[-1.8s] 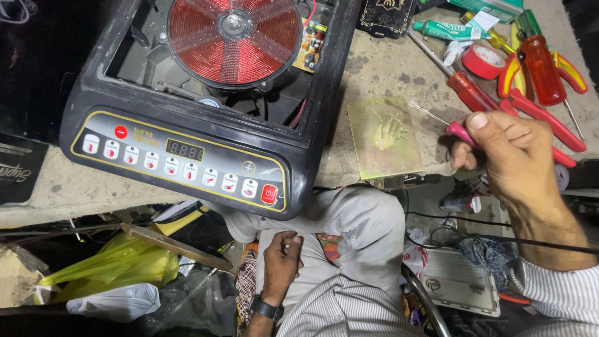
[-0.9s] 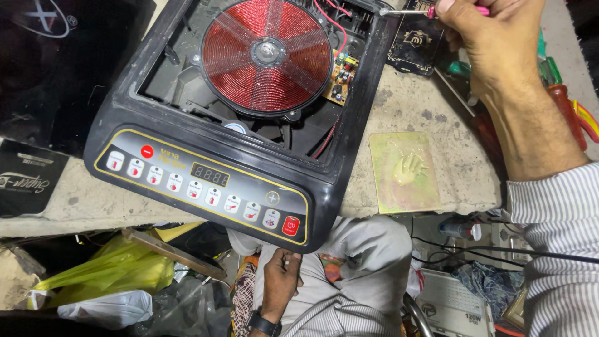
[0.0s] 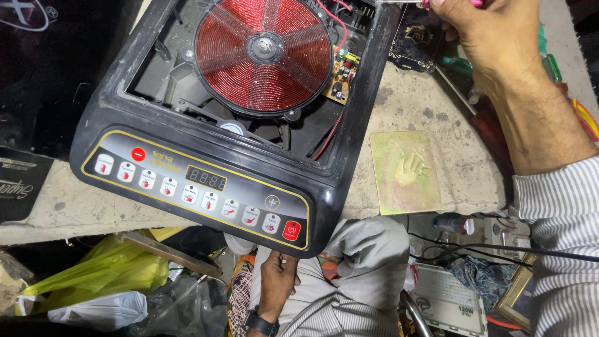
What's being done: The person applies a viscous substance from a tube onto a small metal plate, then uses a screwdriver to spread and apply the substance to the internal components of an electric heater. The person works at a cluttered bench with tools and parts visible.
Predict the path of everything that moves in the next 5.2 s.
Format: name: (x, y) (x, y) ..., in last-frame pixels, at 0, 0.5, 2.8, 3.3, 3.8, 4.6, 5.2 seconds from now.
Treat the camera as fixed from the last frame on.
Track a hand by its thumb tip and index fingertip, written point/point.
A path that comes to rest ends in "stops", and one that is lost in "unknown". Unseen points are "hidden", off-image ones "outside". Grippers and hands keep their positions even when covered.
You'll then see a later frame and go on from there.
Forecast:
small pink-handled screwdriver: (426, 3) hidden hidden hidden hidden (549, 216) (468, 241)
black induction cooker with exposed copper coil: (245, 101) (245, 101) (245, 101) (245, 101) (245, 101) (255, 123) (267, 155)
small gold-colored metal plate: (405, 172) (405, 172) (405, 172) (405, 172) (405, 172) (405, 172) (403, 187)
left hand: (298, 249)/(296, 257) (299, 249)/(297, 256) (300, 246)/(299, 253) (301, 245)/(300, 252) (297, 249)/(293, 244) (192, 249)/(91, 172) (196, 281)/(96, 279)

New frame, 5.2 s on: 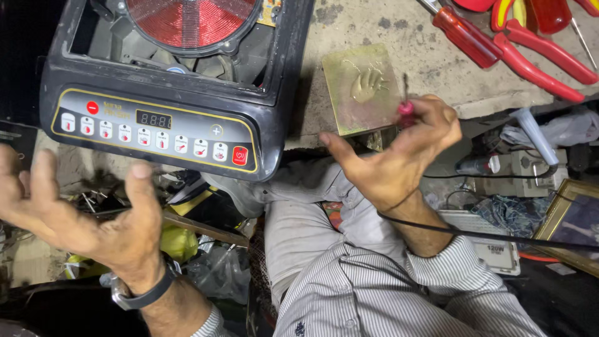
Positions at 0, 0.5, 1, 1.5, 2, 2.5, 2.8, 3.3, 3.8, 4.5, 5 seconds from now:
small pink-handled screwdriver: (406, 108) (476, 91) (538, 103) (465, 110) (491, 91) (487, 90) (496, 86) (483, 89) (291, 24) (155, 94) (190, 94)
black induction cooker with exposed copper coil: (182, 45) (191, 49) (236, 68) (228, 66) (226, 67) (227, 65) (230, 75) stops
small gold-colored metal plate: (363, 89) (421, 76) stops
left hand: (144, 171)/(38, 152) (97, 166)/(46, 155) (135, 168)/(126, 156) (146, 176)/(139, 143) (140, 184)/(131, 138) (139, 195)/(131, 144) (102, 207)/(80, 177) (63, 149)/(52, 136) (78, 98)/(56, 95) (74, 103)/(50, 100) (85, 110)/(59, 108)
right hand: (333, 138)/(410, 104) (397, 119)/(484, 91) (534, 117)/(559, 115) (467, 115)/(481, 107) (504, 98)/(503, 95) (504, 96)/(496, 104) (520, 84)/(498, 99) (491, 100)/(512, 89) (298, 18)/(297, 28) (148, 72)/(166, 83) (187, 74)/(200, 81)

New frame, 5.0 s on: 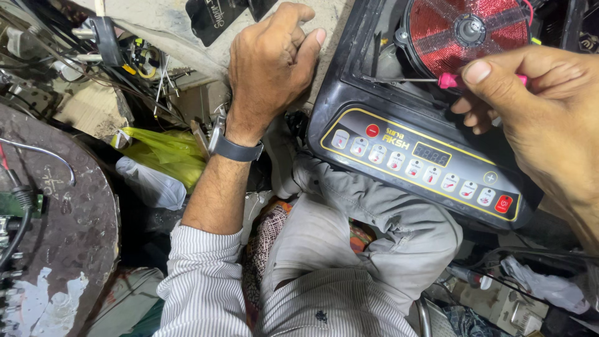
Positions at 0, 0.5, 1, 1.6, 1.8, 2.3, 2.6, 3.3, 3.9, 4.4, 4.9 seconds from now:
small pink-handled screwdriver: (446, 81) (465, 99) (481, 113) (500, 123) (500, 130) (505, 143) (506, 147) (482, 158) (484, 159) (495, 163) (491, 169)
left hand: (321, 31)/(310, 15) (325, 37)/(314, 22) (326, 42)/(315, 28) (328, 47)/(317, 31) (328, 47)/(317, 31) (325, 50)/(317, 31) (325, 50)/(317, 33) (324, 53)/(319, 33) (323, 52)/(316, 36) stops
right hand: (474, 67)/(465, 78) (497, 88)/(486, 97) (514, 103)/(504, 111) (532, 118)/(520, 123) (531, 128)/(519, 128) (528, 151)/(524, 133) (525, 159)/(530, 142) (484, 175)/(500, 162) (491, 180)/(488, 164) (501, 187)/(500, 171) (511, 208)/(492, 181)

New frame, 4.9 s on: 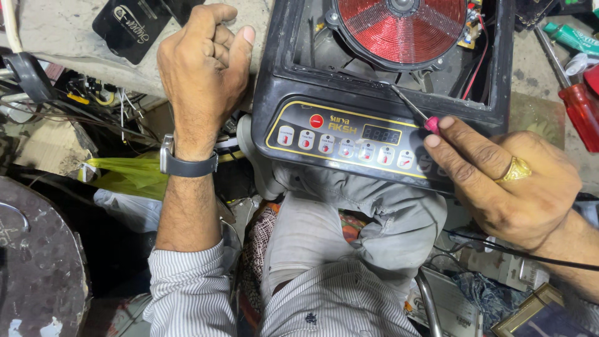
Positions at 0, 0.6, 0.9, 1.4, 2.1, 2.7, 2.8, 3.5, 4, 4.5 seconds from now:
small pink-handled screwdriver: (431, 124) (431, 120) (424, 117) (450, 120) (450, 121) (478, 128) (492, 126) (565, 195) (597, 190) hidden
left hand: (245, 34)/(231, 18) (245, 35)/(231, 23) (246, 36)/(231, 23) (247, 37)/(233, 20) (244, 37)/(230, 22) (247, 38)/(235, 21) (245, 37)/(233, 23) (224, 71)/(219, 48) (232, 67)/(224, 45) (248, 50)/(240, 37)
right hand: (459, 162)/(432, 136) (449, 168)/(444, 158) (442, 156)/(445, 159) (471, 146)/(464, 128) (472, 151)/(455, 129) (505, 162)/(482, 138) (518, 162)/(502, 139) (565, 206)/(583, 202) outside outside

